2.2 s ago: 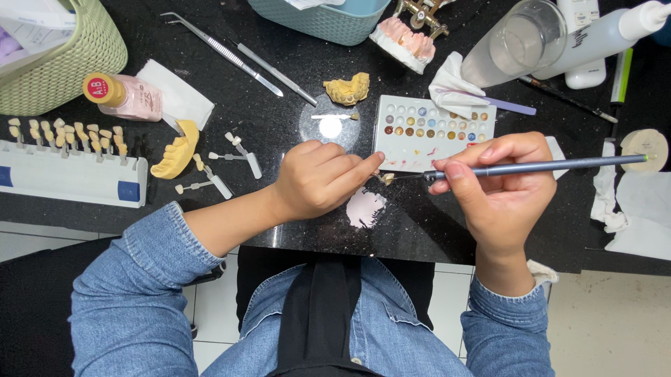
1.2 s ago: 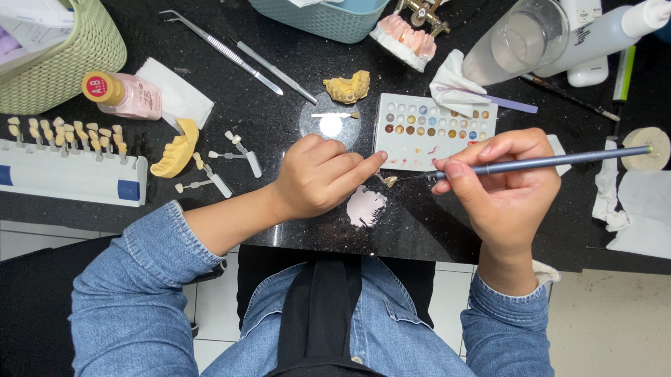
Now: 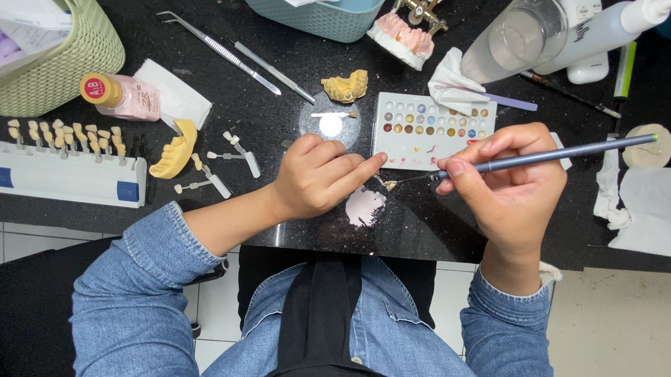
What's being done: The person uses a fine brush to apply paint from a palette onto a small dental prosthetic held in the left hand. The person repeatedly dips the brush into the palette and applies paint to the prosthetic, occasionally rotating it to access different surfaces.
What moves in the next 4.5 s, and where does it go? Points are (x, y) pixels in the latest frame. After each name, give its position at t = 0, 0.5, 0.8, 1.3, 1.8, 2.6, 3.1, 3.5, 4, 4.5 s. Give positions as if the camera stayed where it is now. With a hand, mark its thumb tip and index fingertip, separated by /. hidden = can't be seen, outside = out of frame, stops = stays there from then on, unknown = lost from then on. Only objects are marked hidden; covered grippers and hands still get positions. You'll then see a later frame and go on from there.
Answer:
fine paintbrush with blue-gray handle: (532, 158) (529, 158) (530, 157) (528, 158) (529, 155) (555, 162) (519, 173) (525, 171) (573, 150) (574, 137)
small dental prosthetic clamped in metal tweezers: (390, 185) (390, 184) (389, 184) (390, 184) (391, 186) (386, 175) (379, 170) (381, 170) (330, 96) (351, 127)
left hand: (357, 172)/(382, 154) (357, 172)/(382, 153) (357, 170)/(382, 154) (357, 171)/(382, 153) (357, 173)/(384, 154) (374, 180)/(384, 158) (373, 182)/(377, 163) (373, 181)/(380, 163) (333, 116)/(343, 103) (328, 138)/(324, 134)
right hand: (457, 157)/(490, 153) (456, 159)/(488, 153) (456, 158)/(488, 153) (453, 158)/(486, 152) (457, 157)/(489, 150) (493, 148)/(528, 148) (458, 160)/(490, 162) (460, 159)/(492, 160) (513, 130)/(544, 131) (520, 115)/(555, 116)

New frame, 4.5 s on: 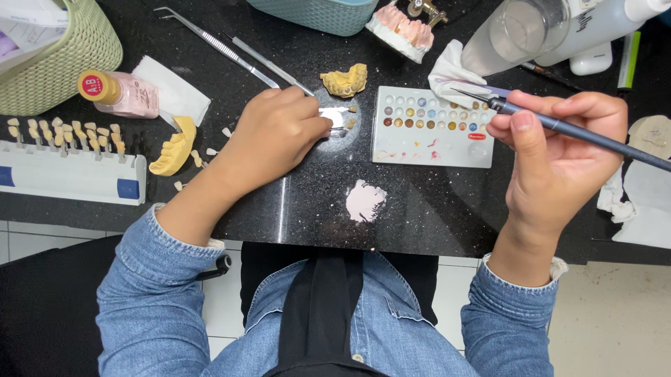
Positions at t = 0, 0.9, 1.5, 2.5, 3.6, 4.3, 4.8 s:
fine paintbrush with blue-gray handle: (577, 132) (582, 149) (584, 132) (512, 67) (519, 63) (528, 62) (537, 66)
small dental prosthetic clamped in metal tweezers: (349, 124) (348, 141) (340, 145) (315, 79) (314, 97) stops
left hand: (325, 136)/(321, 131) (322, 143)/(329, 136) (317, 144)/(329, 139) (330, 109)/(333, 103) (335, 115)/(334, 113) stops
right hand: (521, 109)/(558, 110) (533, 133)/(572, 135) (532, 114)/(562, 113) (469, 75)/(482, 75) (475, 74)/(488, 73) (476, 77)/(490, 75) (486, 65)/(500, 63)

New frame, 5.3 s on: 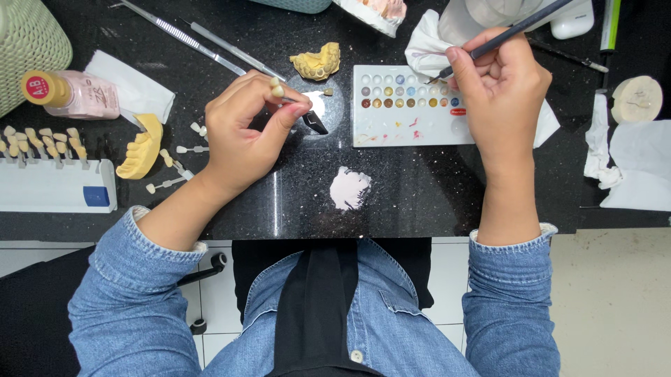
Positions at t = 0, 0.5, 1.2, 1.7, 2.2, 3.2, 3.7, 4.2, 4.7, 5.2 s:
fine paintbrush with blue-gray handle: (503, 37) (505, 39) (533, 41) (536, 43) (461, 140) (489, 129) (344, 176) (356, 170) (485, 191) (490, 154)
small dental prosthetic clamped in metal tweezers: (277, 88) (276, 86) (270, 81) (281, 91) (326, 137) (329, 130) (272, 88) (313, 79) (310, 92) (328, 149)
left hand: (304, 104)/(301, 103) (303, 104)/(300, 103) (296, 97)/(289, 98) (304, 108)/(304, 110) (326, 149)/(318, 136) (331, 148)/(318, 146) (301, 108)/(289, 116) (327, 140)/(334, 120) (331, 128)/(339, 114) (340, 150)/(348, 134)
right hand: (451, 41)/(464, 39) (448, 38)/(461, 37) (478, 46)/(495, 40) (482, 43)/(501, 37) (424, 134)/(427, 125) (440, 121)/(448, 113) (305, 168)/(312, 129) (316, 152)/(319, 138) (461, 130)/(408, 107) (444, 120)/(437, 137)

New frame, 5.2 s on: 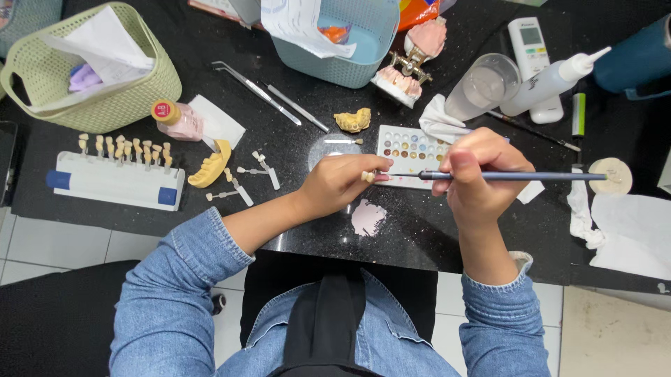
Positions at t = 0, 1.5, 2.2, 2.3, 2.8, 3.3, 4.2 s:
small dental prosthetic clamped in metal tweezers: (368, 177) (373, 210) (372, 213) (372, 214) stops
left hand: (377, 179)/(385, 165) (397, 212)/(403, 196) (396, 215)/(404, 199) (394, 216)/(405, 199) (396, 218)/(403, 201) (396, 218)/(403, 202) (392, 215)/(396, 202)
right hand: (462, 151)/(456, 165) (442, 167)/(440, 188) (441, 163)/(441, 184) (437, 164)/(437, 189) (443, 161)/(443, 184) (438, 163)/(438, 188) (454, 160)/(451, 184)

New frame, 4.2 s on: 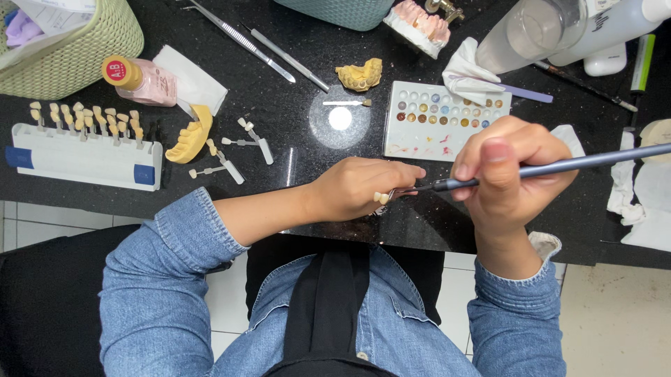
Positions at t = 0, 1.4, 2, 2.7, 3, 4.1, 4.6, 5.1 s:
small dental prosthetic clamped in metal tweezers: (381, 198) (375, 202) (379, 165) (382, 168) stops
left hand: (406, 194)/(411, 181) (408, 197)/(412, 186) (408, 218)/(398, 210) (408, 226)/(397, 216) stops
right hand: (495, 140)/(485, 168) (459, 152)/(463, 178) (479, 133)/(468, 160) (465, 130)/(461, 161) (463, 139)/(463, 164) (451, 138)/(458, 162) stops

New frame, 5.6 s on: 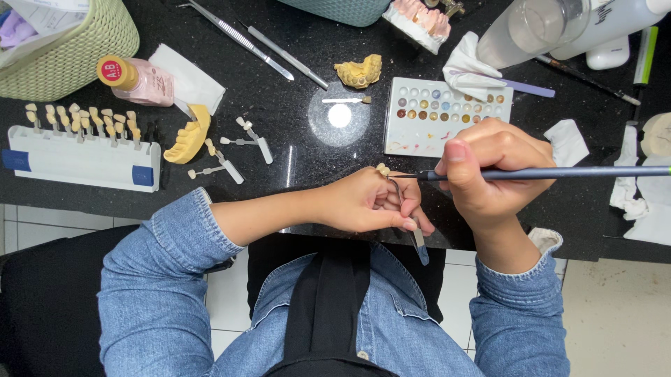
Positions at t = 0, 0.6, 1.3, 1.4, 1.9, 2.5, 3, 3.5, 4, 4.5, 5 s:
fine paintbrush with blue-gray handle: (535, 174) (539, 169) (555, 157) (556, 160) (539, 193) (543, 185) (581, 151) (554, 118) (526, 150) stops
small dental prosthetic clamped in metal tweezers: (383, 170) (385, 175) (394, 185) (397, 192) (400, 210) (397, 210) (333, 154) (356, 143) (373, 170) stops
left hand: (410, 225)/(399, 215) (411, 224)/(399, 217) (408, 225)/(406, 220) (407, 223)/(415, 217) (405, 217)/(420, 213) (404, 216)/(417, 214) (360, 144)/(369, 143) (356, 141)/(378, 131) (369, 162)/(389, 155) (375, 165)/(389, 158) (375, 163)/(389, 158)
right hand: (454, 137)/(461, 164) (467, 133)/(468, 162) (502, 123)/(499, 153) (506, 125)/(503, 156) (486, 157)/(489, 188) (502, 150)/(500, 181) (600, 143)/(548, 136) (501, 123)/(524, 108) (455, 157)/(484, 142) (451, 159)/(480, 146) (449, 160)/(476, 150)

